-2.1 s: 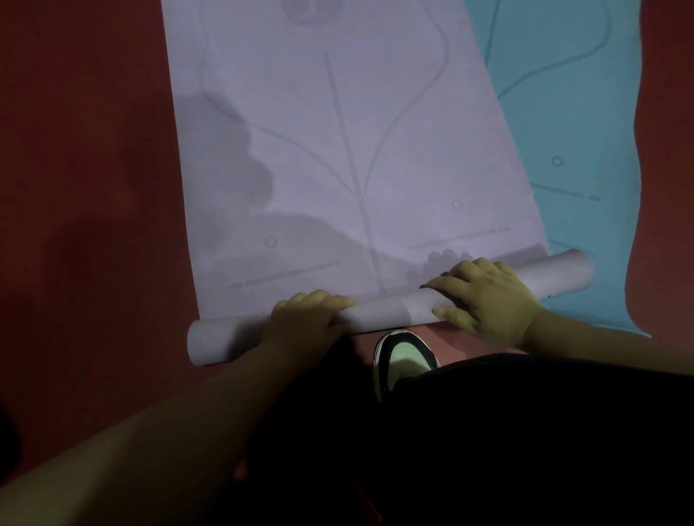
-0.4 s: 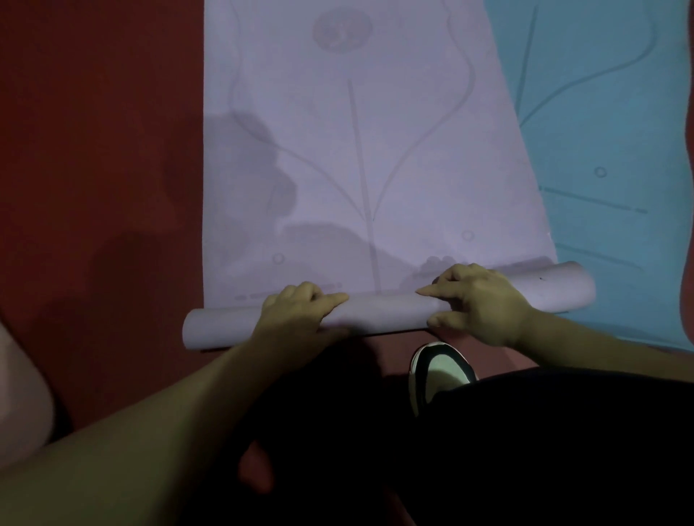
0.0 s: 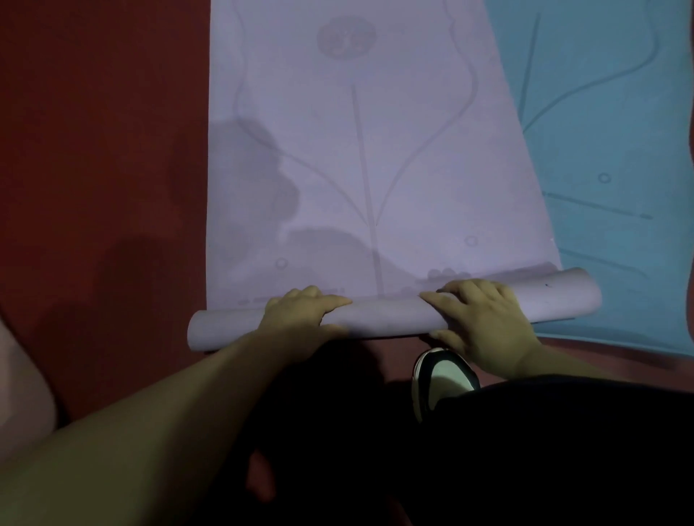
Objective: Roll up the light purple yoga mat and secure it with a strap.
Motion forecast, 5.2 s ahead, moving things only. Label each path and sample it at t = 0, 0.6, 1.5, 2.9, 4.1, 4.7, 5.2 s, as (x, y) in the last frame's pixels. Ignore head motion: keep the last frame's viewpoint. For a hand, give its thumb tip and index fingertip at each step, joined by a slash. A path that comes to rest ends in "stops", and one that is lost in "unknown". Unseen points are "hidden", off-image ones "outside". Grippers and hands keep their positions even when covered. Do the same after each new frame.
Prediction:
light purple yoga mat: (373, 177) (378, 165) (377, 161) (366, 148) (361, 171) (361, 166) (360, 162)
left hand: (348, 318)/(350, 293) (347, 318)/(351, 285) (350, 311)/(340, 273) (345, 287)/(335, 252) (324, 337)/(311, 296) (320, 331)/(303, 288) (321, 303)/(309, 263)
right hand: (433, 334)/(428, 296) (432, 327)/(433, 288) (431, 304)/(433, 275) (424, 288)/(434, 249) (402, 323)/(401, 286) (402, 308)/(405, 270) (404, 299)/(417, 272)

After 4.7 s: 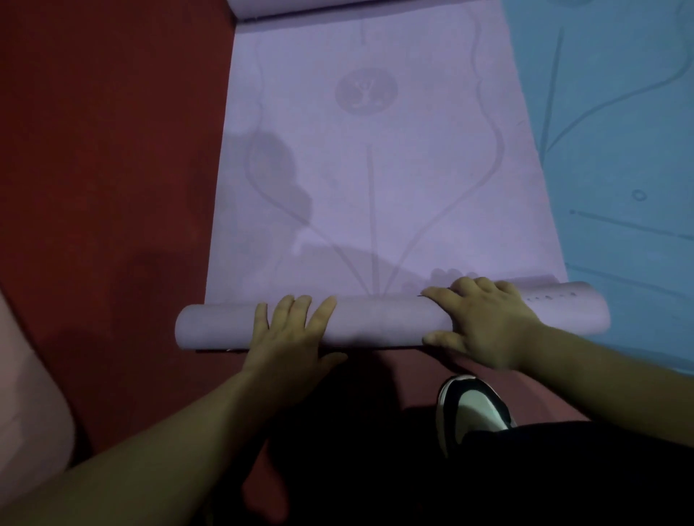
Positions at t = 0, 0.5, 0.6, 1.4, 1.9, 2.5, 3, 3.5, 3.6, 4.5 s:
light purple yoga mat: (383, 187) (382, 182) (381, 180) (382, 175) (381, 167) (380, 159) (378, 154) (379, 151) (378, 149) (374, 142)
left hand: (340, 355)/(323, 310) (341, 326)/(328, 283) (340, 334)/(325, 290) (339, 319)/(319, 280) (338, 315)/(320, 269) (339, 302)/(322, 262) (343, 305)/(325, 262) (346, 284)/(330, 240) (351, 288)/(333, 239) (347, 266)/(333, 226)
right hand: (426, 335)/(427, 292) (428, 324)/(440, 294) (427, 316)/(435, 287) (425, 311)/(440, 275) (423, 300)/(428, 259) (421, 294)/(431, 252) (424, 285)/(432, 246) (425, 283)/(439, 253) (424, 280)/(437, 245) (423, 265)/(435, 229)

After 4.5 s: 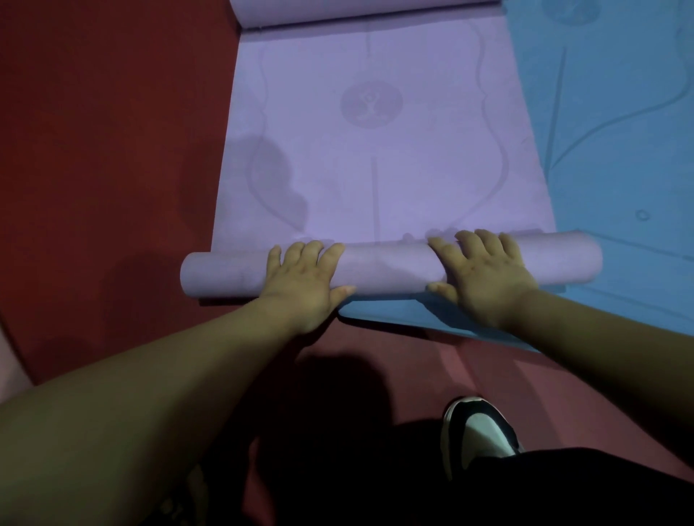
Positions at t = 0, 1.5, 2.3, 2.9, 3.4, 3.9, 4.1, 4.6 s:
light purple yoga mat: (382, 157) (380, 142) (380, 132) (388, 218) (389, 222) (382, 234) (380, 231) (382, 227)
left hand: (352, 282)/(338, 240) (355, 263)/(353, 220) (357, 262)/(354, 215) (368, 399)/(369, 339) (372, 399)/(358, 342) (367, 374)/(360, 325) (368, 364)/(353, 317) (368, 348)/(356, 315)
right hand: (430, 283)/(441, 245) (425, 275)/(424, 226) (423, 263)/(420, 215) (449, 393)/(431, 334) (439, 392)/(432, 330) (437, 376)/(451, 321) (436, 357)/(450, 315) (433, 369)/(453, 312)

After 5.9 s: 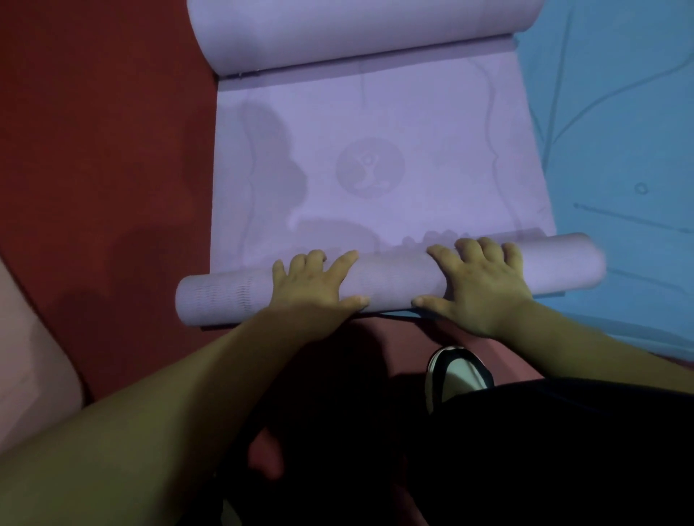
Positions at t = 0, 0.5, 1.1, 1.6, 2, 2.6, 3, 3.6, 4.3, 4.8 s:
light purple yoga mat: (376, 163) (379, 152) (378, 145) (376, 138) (377, 134) (378, 130) (376, 127) (375, 120) (378, 110) (378, 106)
left hand: (365, 292)/(351, 246) (365, 282)/(352, 237) (365, 272)/(348, 229) (364, 263)/(349, 217) (364, 260)/(350, 216) (363, 249)/(351, 205) (362, 246)/(347, 199) (360, 235)/(348, 189) (358, 231)/(342, 182) (356, 219)/(341, 173)
right hand: (417, 298)/(434, 251) (417, 286)/(432, 244) (418, 276)/(429, 233) (419, 265)/(428, 222) (419, 259)/(429, 219) (421, 254)/(431, 214) (420, 250)/(427, 204) (417, 241)/(424, 197) (418, 224)/(424, 180) (415, 215)/(423, 172)

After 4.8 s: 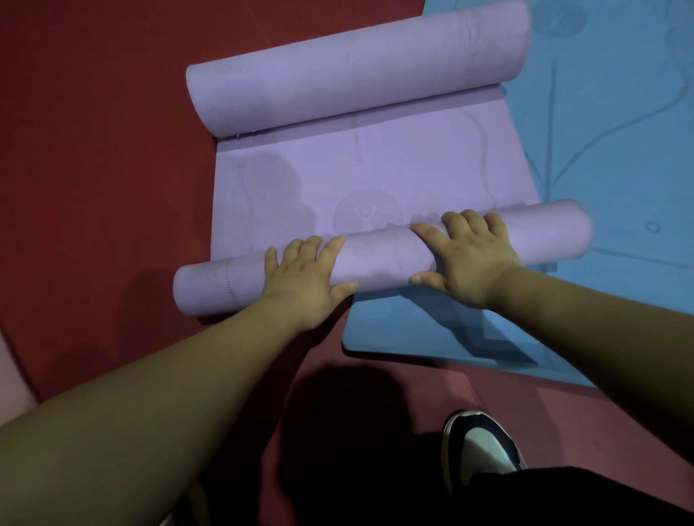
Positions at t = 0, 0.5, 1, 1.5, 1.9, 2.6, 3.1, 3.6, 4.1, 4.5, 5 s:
light purple yoga mat: (370, 166) (367, 163) (383, 221) (389, 260) (387, 253) (390, 247) (388, 242) (386, 237) (384, 235) stops
left hand: (353, 278)/(336, 230) (355, 279)/(337, 225) (352, 347)/(342, 291) (359, 385)/(350, 331) (363, 388)/(343, 329) (364, 367)/(347, 307) (366, 357)/(349, 301) (367, 345)/(350, 290) (369, 335)/(350, 283) (369, 336)/(349, 280) (368, 325)/(347, 271)
right hand: (415, 272)/(420, 225) (411, 276)/(414, 218) (414, 347)/(418, 288) (421, 395)/(428, 330) (420, 375)/(424, 315) (412, 376)/(427, 307) (415, 367)/(427, 301) (415, 355)/(428, 289) (416, 344)/(430, 281) (417, 330)/(431, 271) (418, 322)/(430, 263)

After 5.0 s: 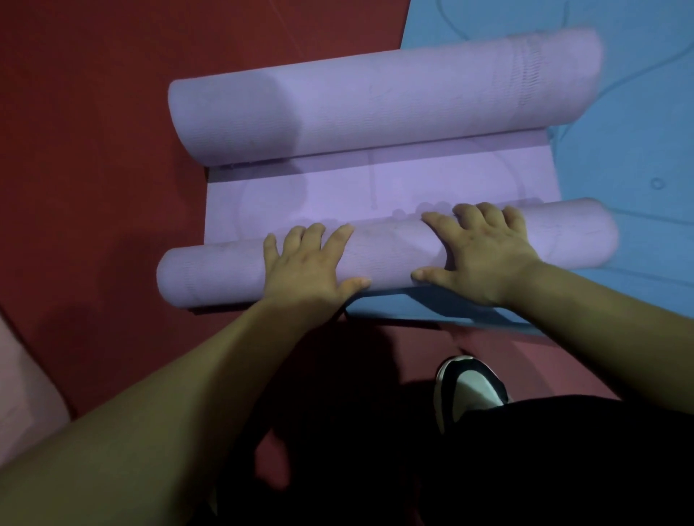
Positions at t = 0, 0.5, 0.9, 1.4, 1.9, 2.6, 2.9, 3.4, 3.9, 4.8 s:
light purple yoga mat: (384, 176) (385, 172) (387, 167) (386, 162) (385, 158) (383, 151) (383, 147) (381, 147) (390, 165) (392, 227)
left hand: (366, 275)/(344, 221) (364, 266)/(346, 214) (366, 265)/(347, 208) (363, 260)/(341, 199) (359, 256)/(337, 193) (357, 233)/(335, 177) (359, 234)/(336, 171) (358, 233)/(337, 161) (351, 250)/(337, 181) (366, 289)/(341, 233)
right hand: (418, 269)/(429, 212) (418, 262)/(430, 206) (418, 255)/(427, 199) (417, 248)/(426, 199) (417, 240)/(424, 191) (416, 231)/(420, 173) (418, 216)/(419, 162) (418, 219)/(421, 154) (420, 239)/(422, 181) (422, 272)/(432, 220)

